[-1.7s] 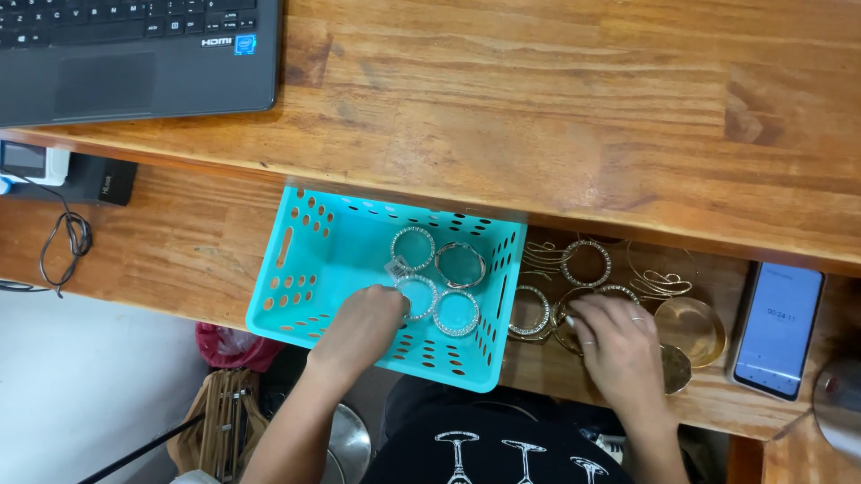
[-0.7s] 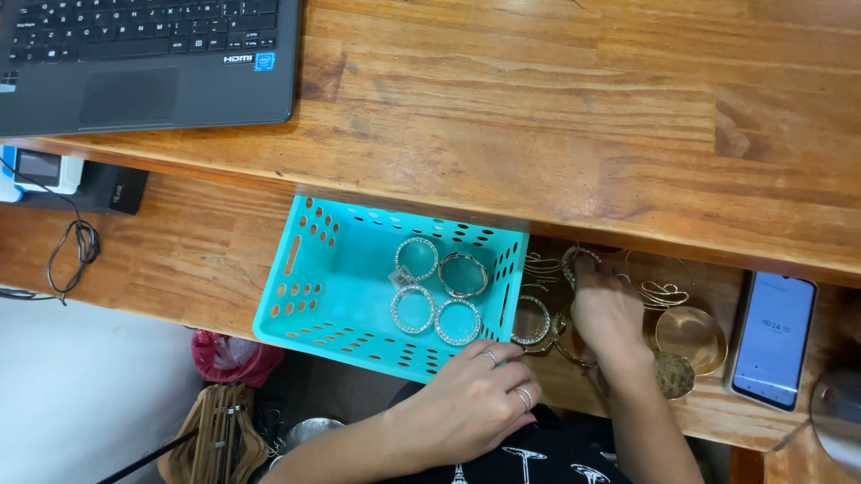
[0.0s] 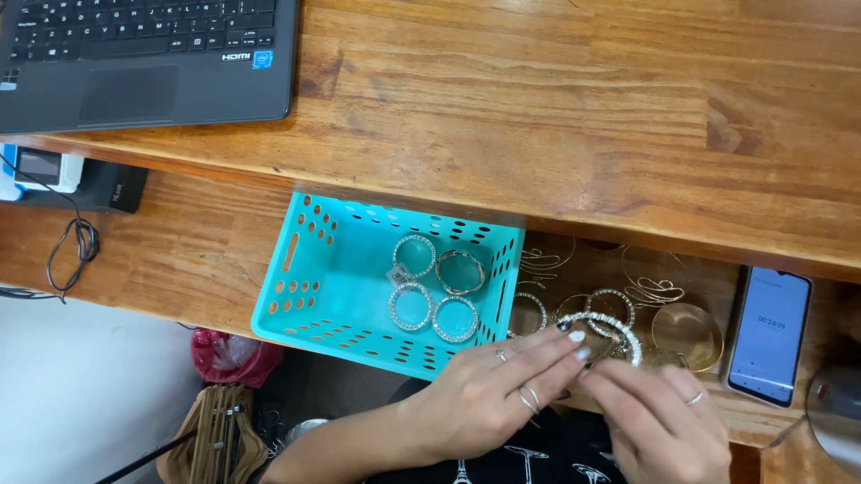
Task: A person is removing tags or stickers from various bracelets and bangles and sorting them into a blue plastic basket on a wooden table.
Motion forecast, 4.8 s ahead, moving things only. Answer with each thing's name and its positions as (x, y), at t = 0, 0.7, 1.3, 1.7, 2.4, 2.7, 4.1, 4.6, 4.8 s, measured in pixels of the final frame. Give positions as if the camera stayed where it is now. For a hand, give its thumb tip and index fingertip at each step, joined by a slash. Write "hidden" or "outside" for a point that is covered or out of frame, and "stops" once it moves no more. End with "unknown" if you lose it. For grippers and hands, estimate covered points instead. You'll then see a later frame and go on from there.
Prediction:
silver rhinestone bracelet: (599, 344) (381, 263) (380, 248) stops
silver rhinestone bracelet: (526, 315) (526, 315) (526, 315) (526, 315) (566, 329) (546, 374) (366, 306) stops
gold bangle: (579, 317) (579, 317) (579, 317) (579, 317) (579, 317) (579, 317) (580, 327) (594, 311) (613, 323)
left hand: (552, 385)/(579, 358) (367, 266)/(377, 277) (458, 321)/(423, 254) (536, 422)/(526, 348) (534, 394)/(556, 354) (538, 407)/(548, 396) (409, 330)/(402, 295) (565, 420)/(582, 381) (581, 400)/(607, 345)
right hand: (601, 383)/(585, 375) (599, 404)/(593, 392) (633, 358)/(641, 344) (567, 351)/(565, 340) (571, 365)/(577, 362) (567, 442)/(558, 410) (560, 361)/(565, 340) (576, 337)/(577, 324) (612, 382)/(609, 370)

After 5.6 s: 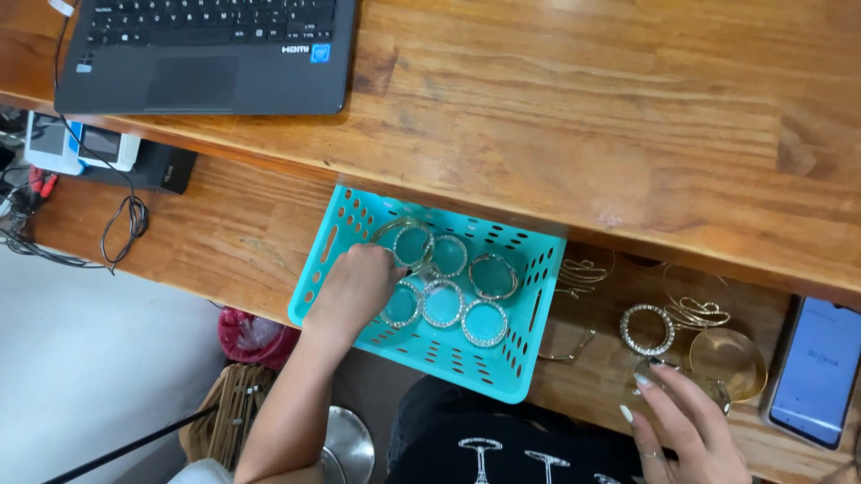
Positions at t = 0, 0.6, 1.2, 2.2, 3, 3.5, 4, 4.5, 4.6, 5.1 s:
silver rhinestone bracelet: (647, 329) (647, 329) (647, 329) (647, 330) (550, 349) (456, 262) stops
wide hammered metal cuff: (686, 387) (686, 387) (685, 384) (364, 287) stops
polished gold band armlet: (728, 364) (728, 364) (728, 364) (728, 364) (728, 364) (728, 364) (735, 363) (794, 385) (787, 394) (533, 325)
left hand: (407, 273)/(381, 284) (516, 364)/(516, 326) (646, 457)/(700, 440) (371, 298)/(356, 297) (524, 387)/(531, 377) (438, 298)/(459, 290) (549, 433)/(565, 356) (587, 409)/(598, 367) (607, 422)/(606, 393) (510, 376)/(513, 368)
right hand: (636, 409)/(644, 377) (664, 413)/(688, 393) (693, 434)/(665, 433) (633, 354)/(638, 343) (586, 424)/(591, 403) (619, 398)/(621, 370) (695, 382)/(734, 360) (787, 420)/(801, 430) (782, 454)/(784, 449) (617, 386)/(616, 367)

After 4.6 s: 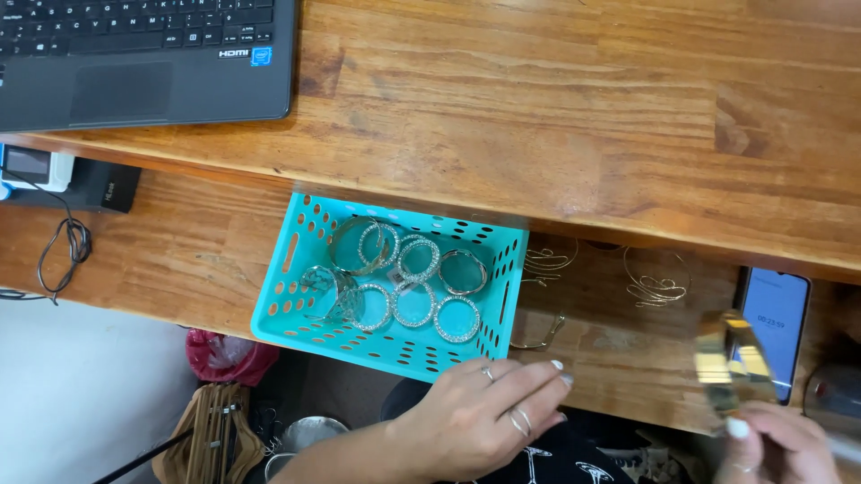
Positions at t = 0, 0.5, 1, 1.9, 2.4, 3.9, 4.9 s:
polished gold band armlet: (732, 364) (488, 324) (398, 290) (383, 291) stops
gold zigzag armlet: (542, 336) (538, 337) (535, 337) (512, 407) (448, 309) (425, 326) (425, 326)
gold wire swirl armlet: (655, 278) (655, 278) (655, 278) (655, 278) (655, 278) (453, 274) (442, 282)
gold wire swirl armlet: (549, 262) (549, 262) (549, 262) (549, 262) (549, 262) (539, 263) (498, 328)
left hand: (566, 412)/(563, 384) (472, 377)/(474, 369) (397, 320)/(395, 322) (528, 474)/(497, 456) (440, 359)/(437, 367) (454, 299)/(458, 293) (483, 382)/(501, 378)
right hand: (731, 421)/(733, 416) (578, 374)/(575, 356) (531, 347)/(528, 339) (567, 451)/(552, 448) (653, 335)/(677, 302) (542, 289)/(540, 241) (596, 373)/(583, 355)

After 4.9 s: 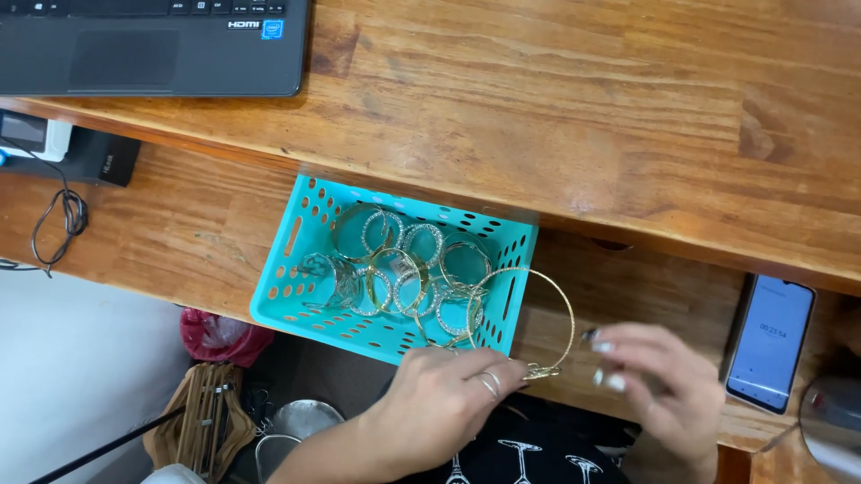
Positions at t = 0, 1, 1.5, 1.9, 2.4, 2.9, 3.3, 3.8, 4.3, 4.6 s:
gold wire swirl armlet: (521, 323) (455, 284) (455, 284) (455, 284) (455, 284) (455, 284) (455, 284) (455, 284) (458, 290) (450, 273)
gold overlapping band armlet: (611, 243) (639, 337) (472, 284) (470, 254) (469, 259) (468, 255) (574, 357) (640, 293) (584, 260) (577, 260)
left hand: (501, 377)/(519, 373) (501, 364)/(501, 320) (447, 335)/(456, 329) (428, 297)/(463, 288) (437, 289)/(448, 252) (450, 286)/(467, 286) (529, 390)/(532, 392) (448, 332)/(453, 285) (438, 324)/(439, 333) (436, 333)/(453, 311)
right hand: (614, 373)/(602, 354) (650, 402)/(642, 393) (562, 403)/(571, 374) (553, 412)/(555, 385) (549, 404)/(551, 384) (555, 402)/(545, 394) (586, 418)/(601, 386) (628, 334)/(626, 327) (568, 288)/(569, 285) (604, 322)/(608, 305)

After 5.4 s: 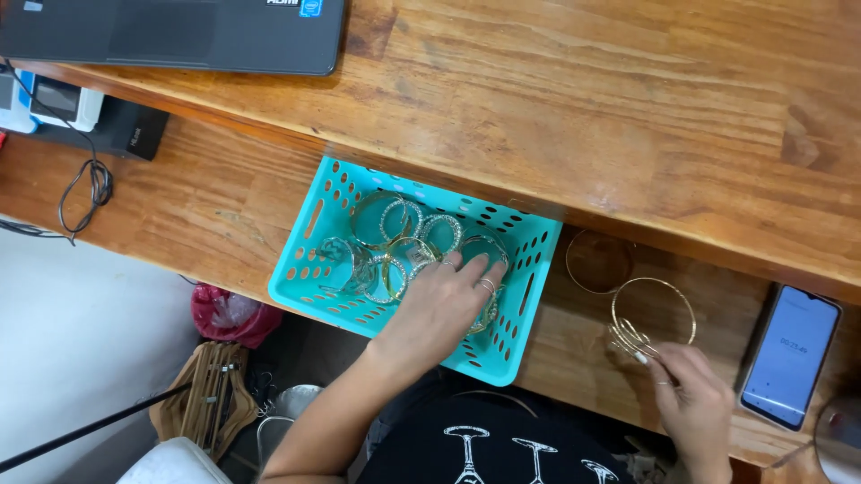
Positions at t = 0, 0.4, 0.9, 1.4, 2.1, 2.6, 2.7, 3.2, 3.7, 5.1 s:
thick silver rhinestone bracelet: (478, 311) (478, 311) (478, 311) (478, 311) (478, 311) (478, 311) (478, 311) (478, 311) (473, 304) (503, 296)
gold zigzag armlet: (471, 307) (471, 307) (471, 307) (471, 307) (464, 302) (475, 308) (503, 315) (565, 320) (629, 345) (630, 318)
gold wire swirl armlet: (478, 265) (477, 256) (524, 313) (579, 356) (575, 323) (565, 313) stops
gold wire swirl armlet: (651, 319) (663, 300) (666, 284) stops
left hand: (453, 290)/(500, 260) (448, 285)/(467, 296) (495, 318)/(512, 313) (561, 402)/(566, 370) (430, 303)/(429, 327) (453, 331)/(463, 330) (471, 342)/(479, 342) (539, 369)/(565, 357) (442, 321)/(472, 319) (506, 330)/(506, 318)
right hand: (652, 359)/(651, 356) (654, 332)/(662, 327) (674, 338)/(712, 315) (589, 402)/(588, 378) (574, 348)/(574, 340) (582, 349)/(584, 322) (583, 360)/(586, 338) (566, 384)/(563, 371) (617, 381)/(616, 373) (542, 352)/(543, 325)

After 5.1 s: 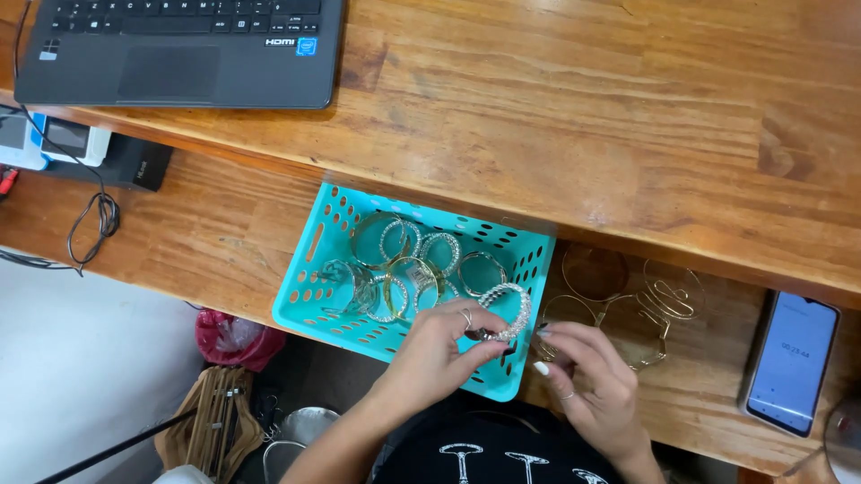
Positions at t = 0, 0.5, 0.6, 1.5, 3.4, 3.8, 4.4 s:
silver rhinestone bracelet: (435, 298) (435, 298) (435, 298) (435, 298) hidden (798, 216) (798, 216)
thick silver rhinestone bracelet: (503, 312) (504, 336) (498, 337) (551, 356) (703, 192) stops
polished gold band armlet: (413, 288) (413, 288) (413, 288) (413, 288) (413, 288) (421, 287) (447, 287)
left hand: (508, 346)/(507, 333) (486, 315)/(503, 295) (483, 312)/(499, 292) (505, 353)/(524, 308) (446, 318)/(449, 293) (460, 323)/(460, 309) (442, 320)/(450, 323)
right hand: (545, 366)/(544, 339) (522, 363)/(521, 342) (522, 359)/(515, 350) (572, 339)/(564, 320) unknown

